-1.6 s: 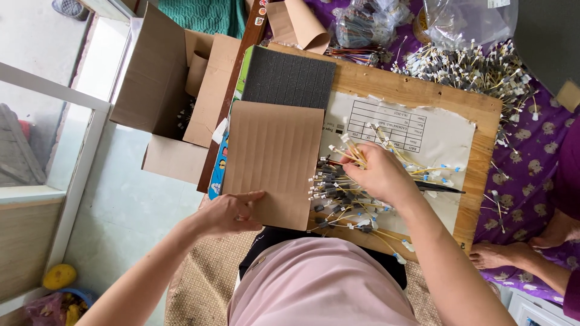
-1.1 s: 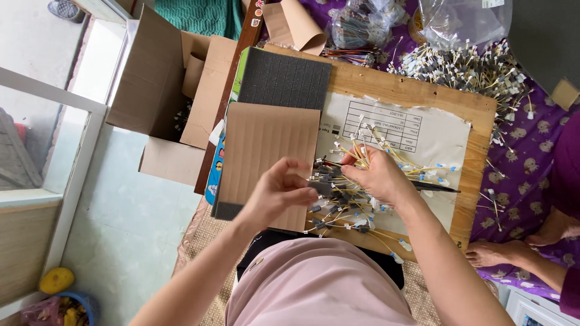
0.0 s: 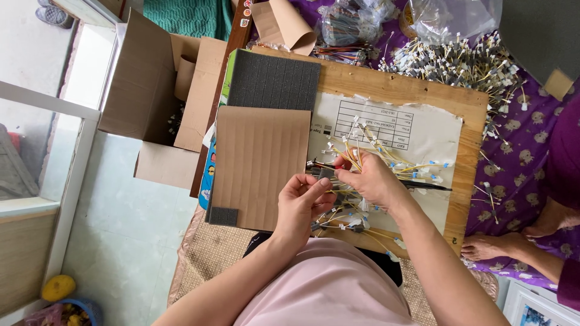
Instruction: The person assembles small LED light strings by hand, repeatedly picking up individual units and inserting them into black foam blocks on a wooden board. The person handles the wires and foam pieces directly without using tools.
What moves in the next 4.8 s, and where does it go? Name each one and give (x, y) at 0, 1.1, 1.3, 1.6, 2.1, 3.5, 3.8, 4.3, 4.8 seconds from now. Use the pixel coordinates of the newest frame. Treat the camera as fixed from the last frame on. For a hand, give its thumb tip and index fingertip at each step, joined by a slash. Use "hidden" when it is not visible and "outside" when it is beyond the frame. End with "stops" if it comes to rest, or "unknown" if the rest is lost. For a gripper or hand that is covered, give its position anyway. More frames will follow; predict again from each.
bunch of yellow wires with white connectors: (353, 159) (363, 154) (371, 156) (373, 164) (376, 166) (384, 147) (361, 152) (340, 161) (345, 159)
small dark foam piece: (326, 175) (330, 168) (331, 165) (341, 179) (334, 173) (336, 196) hidden hidden hidden
left hand: (326, 181)/(316, 184) (325, 175)/(334, 198) (298, 151)/(335, 168) (334, 179)/(342, 167) (338, 184)/(319, 138) (325, 200)/(330, 188) (286, 185)/(291, 177) (230, 217)/(238, 210) (223, 227)/(223, 242)
right hand: (336, 173)/(337, 165) (341, 165)/(341, 163) (343, 172)/(343, 172) (345, 175)/(347, 176) (342, 177)/(341, 179) (387, 148)/(373, 146) (343, 159)/(339, 154) (330, 167)/(336, 165) (334, 169)/(338, 167)

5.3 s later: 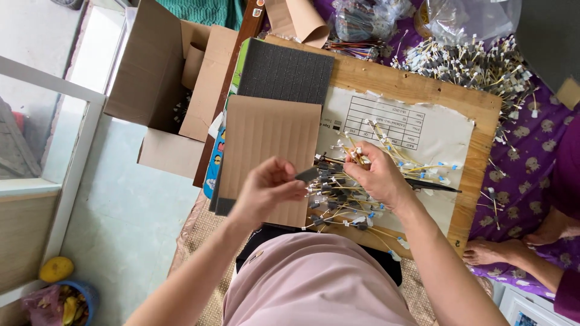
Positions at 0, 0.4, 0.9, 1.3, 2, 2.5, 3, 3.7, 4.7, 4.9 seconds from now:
bunch of yellow wires with white connectors: (356, 156) (357, 156) (359, 156) (376, 155) (373, 156) (374, 158) (372, 167) (360, 157) (354, 169) (353, 166)
small dark foam piece: (307, 175) (336, 167) (338, 169) (344, 156) (342, 167) (342, 166) (345, 174) hidden hidden hidden
left hand: (304, 186)/(295, 173) (332, 173)/(328, 174) (337, 160)/(332, 169) (316, 147)/(344, 163) (334, 168)/(334, 145) (336, 172)/(335, 138) (342, 180)/(340, 174) (273, 176)/(276, 168) (229, 208)/(235, 201) (230, 208)/(227, 214)
right hand: (344, 165)/(347, 161) (344, 165)/(347, 162) (344, 163)/(349, 161) (352, 167)/(358, 162) (350, 168)/(351, 164) (349, 170)/(355, 172) (368, 146)/(358, 160) (346, 161)/(339, 160) (358, 170)/(347, 160) (355, 164)/(346, 162)

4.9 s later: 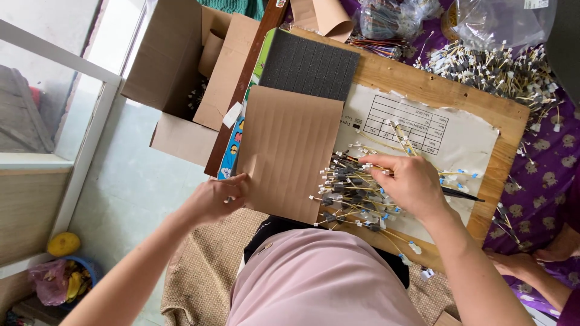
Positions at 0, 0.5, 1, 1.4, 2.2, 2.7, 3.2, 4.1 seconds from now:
bunch of yellow wires with white connectors: (373, 167) (379, 162) (379, 162) (380, 163) (394, 183) (402, 198) (396, 181) (387, 183)
small dark foam piece: hidden (311, 177) (356, 167) (356, 168) (368, 171) (362, 169) (361, 179) (347, 168)
left hand: (245, 199)/(241, 205) (300, 186)/(298, 175) (352, 173)/(345, 173) (353, 165)/(343, 171) (352, 153)/(365, 163) (353, 172)/(356, 154) (358, 193)/(362, 149) (334, 167)/(328, 161)
right hand: (377, 165)/(367, 162) (372, 171)/(365, 161) (373, 167)/(368, 160) (375, 167)/(369, 161) (380, 180)/(378, 177) (377, 182)/(374, 182) (370, 184)/(368, 188) (376, 199)/(368, 172)

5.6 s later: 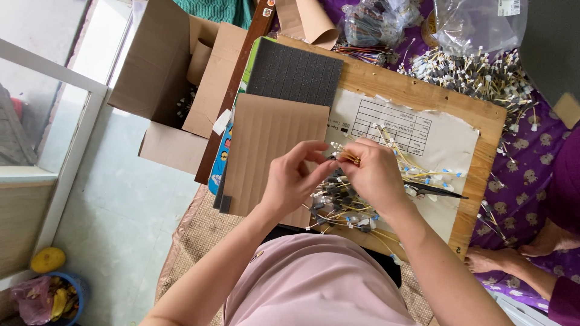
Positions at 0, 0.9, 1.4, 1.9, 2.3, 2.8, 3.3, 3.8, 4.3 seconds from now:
bunch of yellow wires with white connectors: (347, 156) (357, 164) (357, 165) (362, 162) (363, 162) (363, 163) (371, 164) (375, 170) (390, 179)
small dark foam piece: (226, 205) hidden hidden (287, 172) (344, 171) (344, 173) (350, 168) (351, 173) (349, 174)
left hand: (335, 165)/(327, 148) (242, 188)/(247, 171) (233, 208)/(227, 215) (282, 185)/(278, 170) (339, 177)/(336, 176) (341, 173)/(337, 175) (342, 169)/(345, 190) (354, 185)/(358, 160) (340, 172)/(340, 135)
right hand: (340, 164)/(340, 165) (348, 164)/(346, 164) (349, 168)/(351, 167) (356, 173)/(356, 166) (356, 168)/(356, 163) (357, 168)/(355, 162) (359, 166)/(360, 166) (360, 178)/(361, 178) (358, 180)/(360, 182)

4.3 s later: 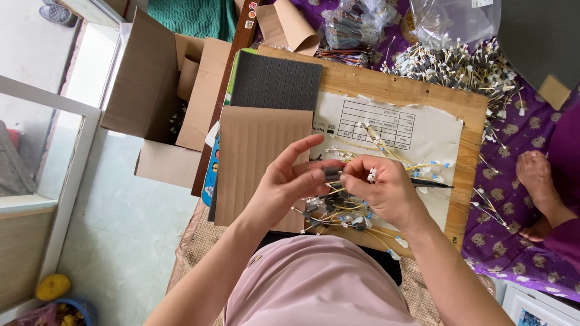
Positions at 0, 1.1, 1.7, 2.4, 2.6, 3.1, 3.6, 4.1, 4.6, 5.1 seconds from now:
bunch of yellow wires with white connectors: (372, 176) (454, 156) (444, 147) (386, 155) (395, 163) (376, 169) (364, 175) (352, 180) (374, 173) (358, 162)
foam sheet with brown backing paper: (264, 168) (267, 171) (217, 94) (247, 179) (257, 170) (258, 163) stops
small dark foam piece: hidden hidden hidden hidden hidden hidden (308, 98) (354, 159) (317, 142) (291, 143)
left hand: (321, 173)/(320, 137) (276, 127)/(273, 104) (171, 91)/(169, 90) (258, 123)/(273, 122) (285, 122)/(291, 116) (303, 148)/(302, 134) (311, 125)/(296, 104) (347, 189)/(342, 160) (325, 162)/(305, 147) (297, 157)/(282, 155)
right hand: (341, 179)/(343, 181) (423, 141)/(408, 141) (430, 162)/(431, 132) (378, 166)/(381, 145) (388, 175)/(378, 153) (366, 167)/(360, 152) (356, 178)/(347, 161) (331, 177)/(328, 183) (345, 175)/(344, 173) (340, 170)/(337, 164)

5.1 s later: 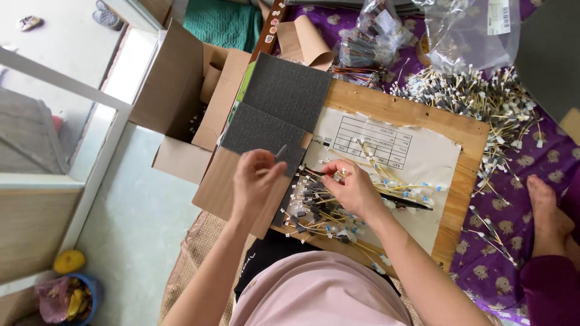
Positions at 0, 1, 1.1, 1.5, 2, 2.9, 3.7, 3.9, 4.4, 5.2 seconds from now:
bunch of yellow wires with white connectors: (341, 176) (341, 178) (342, 179) (343, 181) (344, 182) (365, 196) (367, 201) (370, 201) (334, 170) (334, 180)
small dark foam piece: (280, 151) (319, 183) (319, 183) (321, 183) (323, 178) (328, 186) (325, 208) (332, 205) hidden hidden
left hand: (283, 165)/(271, 161) (313, 186)/(311, 188) (314, 186)/(311, 188) (316, 180)/(312, 185) (324, 190)/(326, 212) (328, 201)/(331, 179) (327, 222)/(334, 179) (322, 210)/(326, 187) (318, 186)/(322, 179) (296, 170)/(298, 157)
right hand: (323, 181)/(322, 175) (328, 183)/(320, 173) (327, 184)/(319, 173) (329, 185)/(321, 175) (329, 180)/(328, 181) (336, 189)/(335, 195) (332, 211)/(334, 213) (346, 187)/(336, 195) (332, 188)/(331, 168) (328, 181)/(327, 164)

